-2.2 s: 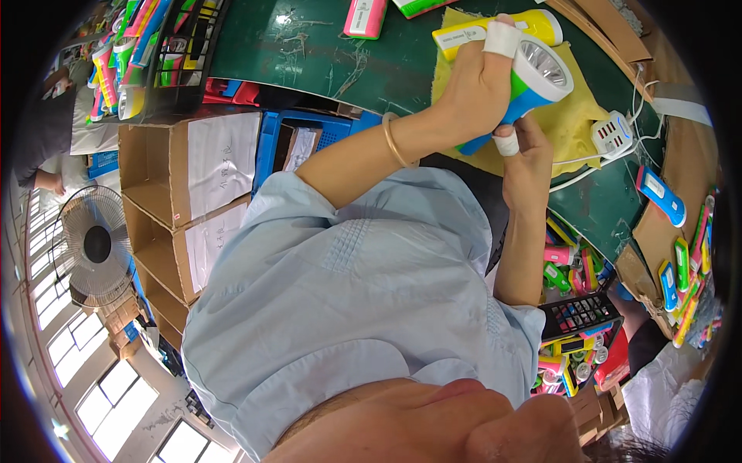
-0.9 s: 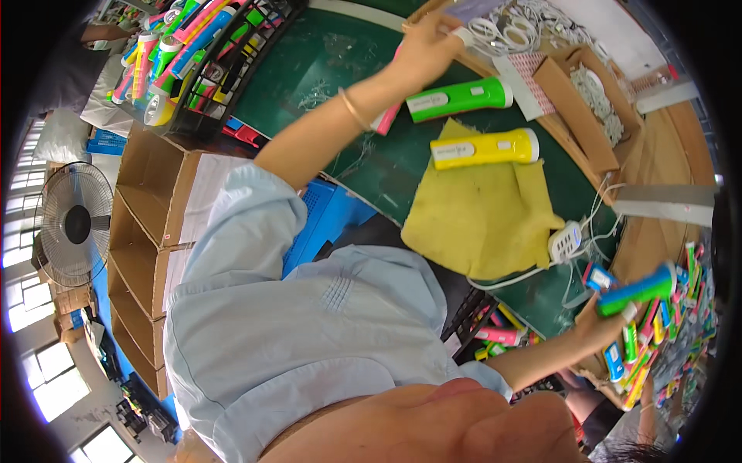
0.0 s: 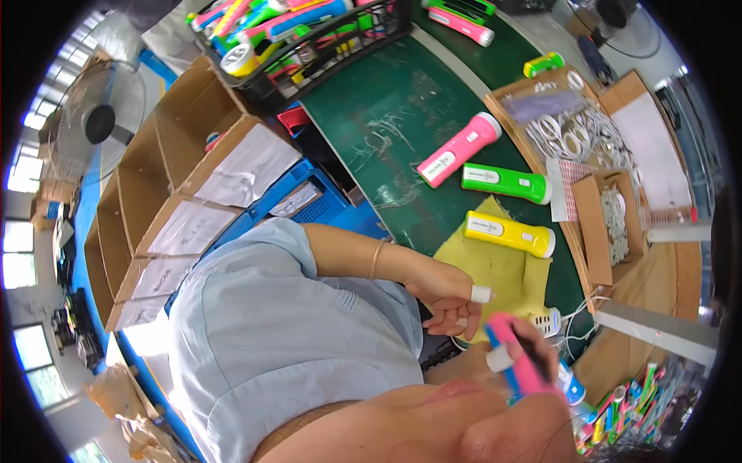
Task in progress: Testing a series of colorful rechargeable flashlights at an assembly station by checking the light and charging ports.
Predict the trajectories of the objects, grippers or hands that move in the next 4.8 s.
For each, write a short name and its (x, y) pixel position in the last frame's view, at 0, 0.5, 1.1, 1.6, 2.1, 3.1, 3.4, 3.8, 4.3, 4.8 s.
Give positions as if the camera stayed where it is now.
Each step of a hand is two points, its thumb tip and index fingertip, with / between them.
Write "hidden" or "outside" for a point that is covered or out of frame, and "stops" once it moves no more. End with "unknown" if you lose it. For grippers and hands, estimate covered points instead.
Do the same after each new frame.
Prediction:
blue and pink flashlight: (521, 359) (496, 279) (513, 295) (513, 264) (505, 284) (502, 292) (507, 303) (497, 314) (498, 309) (495, 296)
white charging cable: (568, 339) (524, 345) (532, 350) (528, 355) (511, 355) (515, 354) (514, 360) (522, 362) stops
left hand: (493, 291)/(480, 320) (513, 257)/(511, 255) (518, 279)/(526, 267) (540, 251)/(538, 243) (517, 275)/(524, 268) (489, 297)/(502, 265) (478, 321)/(497, 268) (470, 320)/(503, 268) (479, 315)/(503, 265) (510, 277)/(514, 256)
right hand: (514, 298)/(543, 294) (480, 307)/(495, 294) (500, 327)/(518, 313) (506, 309)/(507, 304) (441, 330)/(458, 313) (469, 317)/(474, 305) (481, 327)/(474, 323) (491, 321)/(482, 330) (491, 312)/(487, 323) (492, 325)/(503, 300)

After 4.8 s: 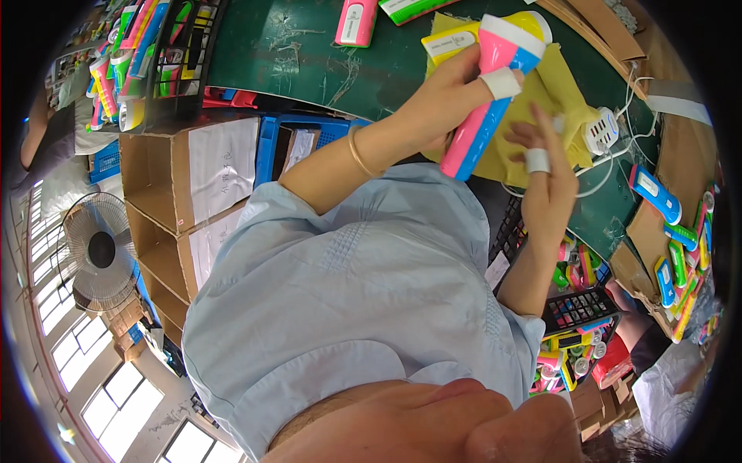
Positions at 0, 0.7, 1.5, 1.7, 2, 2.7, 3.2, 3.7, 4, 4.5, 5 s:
blue and pink flashlight: (490, 98) (500, 85) (686, 136) (699, 167) hidden hidden hidden hidden hidden hidden hidden
pink and yellow flashlight: hidden hidden hidden outside outside (557, 103) hidden outside (494, 83) (517, 69) (525, 52)
white charging cable: (594, 191) (570, 166) (619, 182) (619, 182) (591, 176) (607, 153) (563, 139) (616, 147) (575, 167) (597, 171) (619, 146)
left hand: (514, 78)/(507, 57) (493, 18)/(518, 45) outside outside outside (530, 157)/(540, 74) unknown
right hand: (534, 150)/(530, 114) (487, 114)/(479, 104) (671, 164)/(660, 154) (681, 179)/(682, 186) (644, 162)/(647, 150) (541, 127)/(537, 94) (594, 106)/(593, 82) (565, 111)/(558, 88) (518, 133)/(514, 116) (545, 133)/(534, 120) (558, 114)/(555, 105)

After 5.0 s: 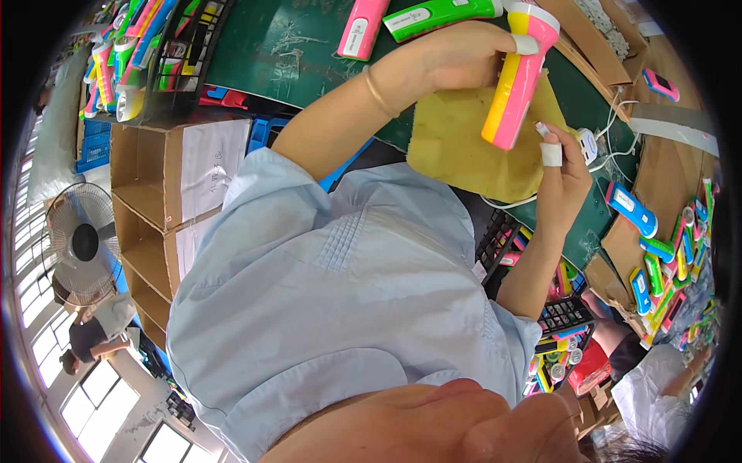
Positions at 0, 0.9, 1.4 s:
pink and yellow flashlight: (517, 76) (510, 182) (488, 168)
white charging cable: (598, 166) (573, 196) (571, 203)
left hand: (537, 47)/(540, 54) (500, 185)/(524, 148) (476, 186)/(508, 144)
right hand: (542, 136)/(540, 127) (472, 167)/(498, 146) (512, 168)/(506, 164)

